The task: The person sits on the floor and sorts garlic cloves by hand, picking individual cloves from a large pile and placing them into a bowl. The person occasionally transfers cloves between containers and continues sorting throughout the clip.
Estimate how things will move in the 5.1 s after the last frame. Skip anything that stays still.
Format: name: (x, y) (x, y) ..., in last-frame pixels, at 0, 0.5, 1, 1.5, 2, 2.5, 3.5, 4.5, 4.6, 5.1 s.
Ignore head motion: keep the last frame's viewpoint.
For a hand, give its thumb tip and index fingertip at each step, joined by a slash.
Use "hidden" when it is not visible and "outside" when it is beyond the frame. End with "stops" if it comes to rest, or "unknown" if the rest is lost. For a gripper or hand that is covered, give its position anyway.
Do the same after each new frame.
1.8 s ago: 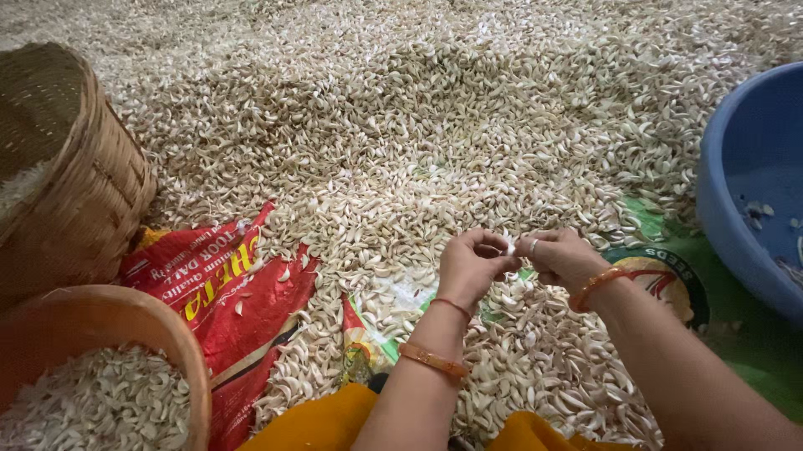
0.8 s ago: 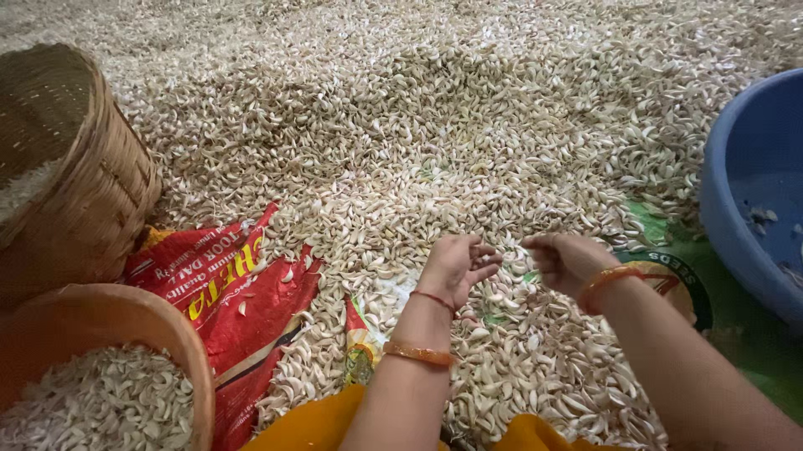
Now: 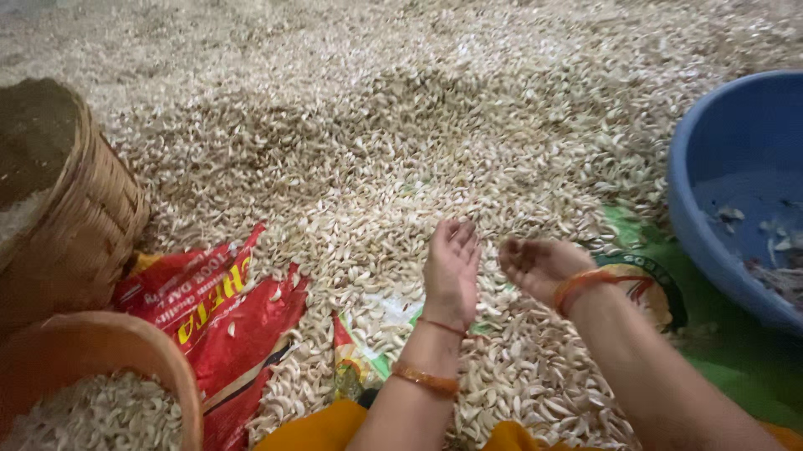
left hand: (441, 222)/(457, 221) (744, 178)/(748, 196) (742, 177)/(738, 207) (477, 264)/(480, 255) (489, 368)/(488, 352) (424, 290)/(428, 290) (471, 243)/(472, 244) (463, 284)/(466, 286) (459, 272)/(465, 271) (472, 238)/(470, 236)
right hand: (526, 240)/(514, 239) outside outside (552, 243)/(550, 234) (527, 376)/(505, 366) (501, 324)/(502, 326) (485, 235)/(483, 231) (498, 278)/(491, 274) (500, 264)/(499, 261) (488, 239)/(481, 241)

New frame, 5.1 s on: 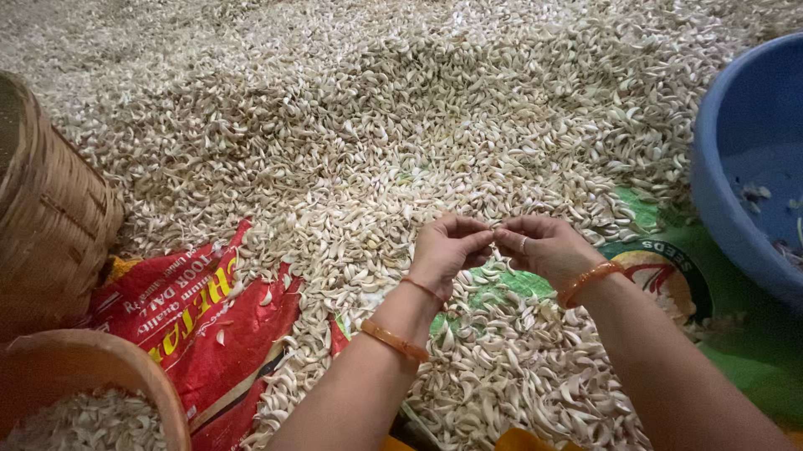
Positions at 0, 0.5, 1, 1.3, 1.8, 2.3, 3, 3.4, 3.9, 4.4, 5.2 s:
left hand: (487, 234)/(485, 230) (489, 267)/(490, 269) (483, 251)/(480, 254) (429, 256)/(425, 248) (437, 258)/(437, 254) (428, 254)/(431, 254) (476, 249)/(476, 238) (479, 249)/(481, 242) (443, 252)/(443, 251) (442, 265)/(445, 267) (470, 256)/(485, 243)
right hand: (506, 234)/(497, 236) (516, 245)/(524, 254) (499, 254)/(503, 242) (503, 230)/(506, 234) (498, 243)/(504, 254) (476, 283)/(477, 273) (489, 242)/(482, 244) (491, 245)/(487, 251) (504, 291)/(499, 276) (506, 296)/(499, 299) (510, 240)/(511, 243)

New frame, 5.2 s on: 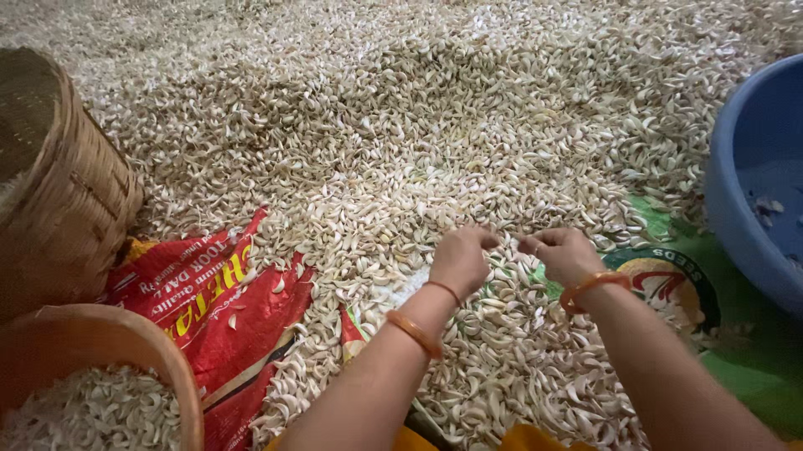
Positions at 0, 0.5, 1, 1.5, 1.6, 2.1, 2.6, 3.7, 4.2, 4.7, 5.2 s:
left hand: (482, 257)/(498, 246) (487, 277)/(493, 273) (473, 255)/(475, 255) (446, 251)/(442, 247) (456, 289)/(448, 272) (456, 295)/(452, 284) (479, 286)/(473, 284) (448, 251)/(455, 248) (508, 285)/(519, 271) (561, 320)/(558, 303) (282, 288)/(270, 287)
right hand: (523, 243)/(523, 247) (536, 303)/(530, 311) (550, 288)/(524, 290) (495, 301)/(492, 283) (495, 309)/(495, 298) (515, 325)/(516, 317) (492, 277)/(493, 272) (502, 251)/(497, 255) (649, 209)/(655, 189) (609, 296)/(612, 276) (471, 382)/(465, 351)

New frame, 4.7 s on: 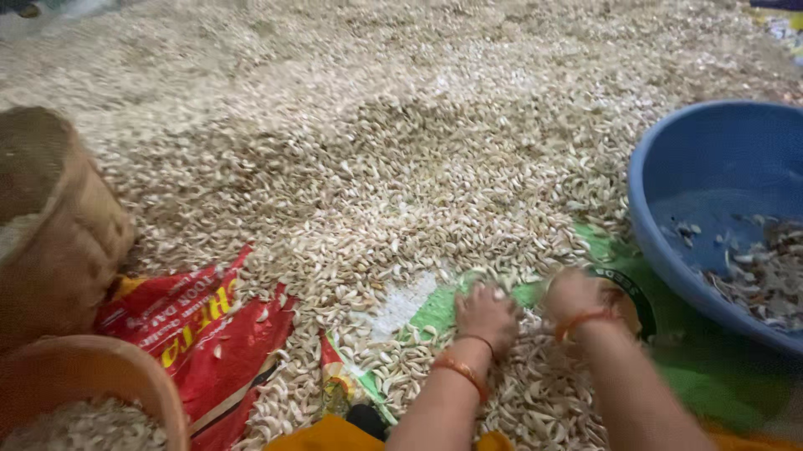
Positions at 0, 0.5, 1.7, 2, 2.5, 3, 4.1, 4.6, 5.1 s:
orange plastic bowl: (85, 403) (85, 403) (285, 275) (327, 231) (299, 242) stops
left hand: (512, 315)/(511, 302) (276, 299)/(265, 301) (373, 313)/(371, 291) (386, 325)/(376, 293) (468, 378)/(441, 356) (441, 347)/(451, 355) (455, 358)/(451, 350) (445, 370)/(435, 367) (457, 353)/(462, 360)
right hand: (553, 294)/(555, 278) (440, 371)/(435, 347) (382, 278)/(371, 266) (426, 301)/(436, 267) (503, 351)/(525, 344) (477, 346)/(479, 343) (476, 354)/(480, 333) (487, 366)/(497, 364) (486, 353)/(490, 350)

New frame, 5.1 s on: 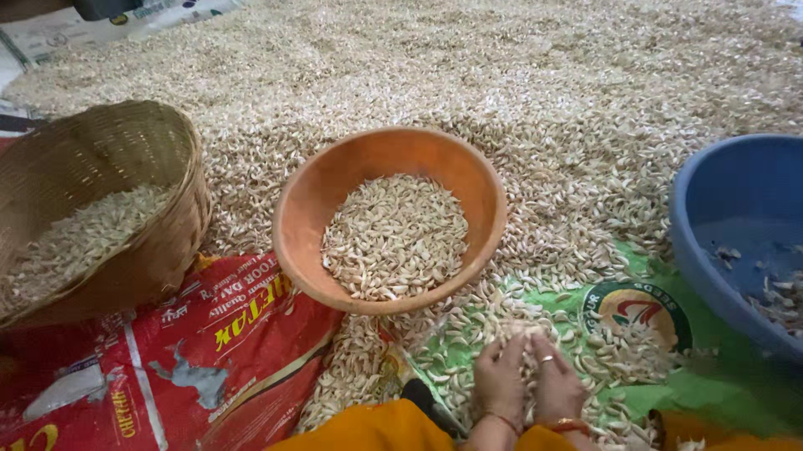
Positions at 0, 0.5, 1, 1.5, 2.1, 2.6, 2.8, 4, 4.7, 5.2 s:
handful of garlic cloves: (528, 366) (417, 239) hidden hidden hidden hidden hidden hidden hidden hidden
handful of garlic cloves: hidden hidden hidden hidden (506, 321) (527, 348) (532, 311) hidden hidden hidden
handful of garlic cloves: hidden hidden hidden hidden hidden hidden hidden (522, 335) (520, 359) (523, 354)
left hand: (517, 335)/(520, 343) (401, 215)/(403, 215) (512, 408)/(510, 402) (511, 387)/(512, 384) (496, 316)/(481, 303) (518, 311)/(519, 308) (516, 273)/(520, 272) (501, 351)/(492, 314) (464, 321)/(451, 310) (510, 317)/(514, 318)
right hand: (539, 341)/(540, 340) (431, 200)/(440, 194) (532, 402)/(531, 382) (529, 390)/(528, 372) (522, 324)/(528, 309) (540, 322)/(534, 313) (545, 285)/(537, 271) (535, 347)/(538, 321) (555, 317)/(553, 313) (539, 325)/(525, 331)

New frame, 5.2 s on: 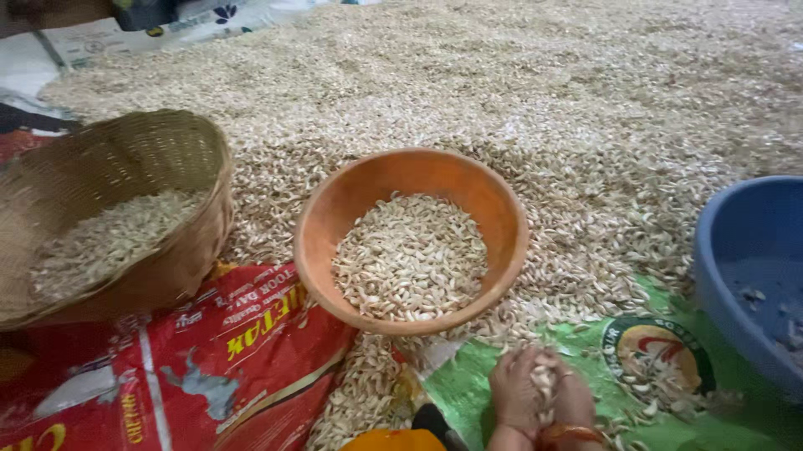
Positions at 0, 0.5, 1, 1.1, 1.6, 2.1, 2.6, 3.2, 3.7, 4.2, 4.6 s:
orange plastic bowl: (410, 241) (410, 241) (510, 352) (528, 352) (531, 338) stops
handful of garlic cloves: (543, 382) (441, 256) hidden hidden hidden hidden hidden hidden hidden hidden hidden
left hand: (534, 344)/(537, 345) (446, 261)/(443, 269) (487, 396)/(480, 369) (473, 409)/(454, 339) (497, 310)/(493, 296) (455, 278)/(451, 280) (527, 316)/(526, 319) (566, 287)/(562, 290) (609, 434)/(604, 414) (464, 328)/(462, 320) (517, 333)/(510, 328)
right hand: (560, 353)/(545, 358) (456, 260)/(456, 263) (557, 433)/(553, 386) (560, 437)/(535, 364) (564, 331)/(577, 304) (602, 284)/(606, 287) (605, 301)/(599, 290) (574, 299)/(567, 282) (613, 277)/(605, 277) (576, 309)/(564, 311) (566, 354)/(558, 344)

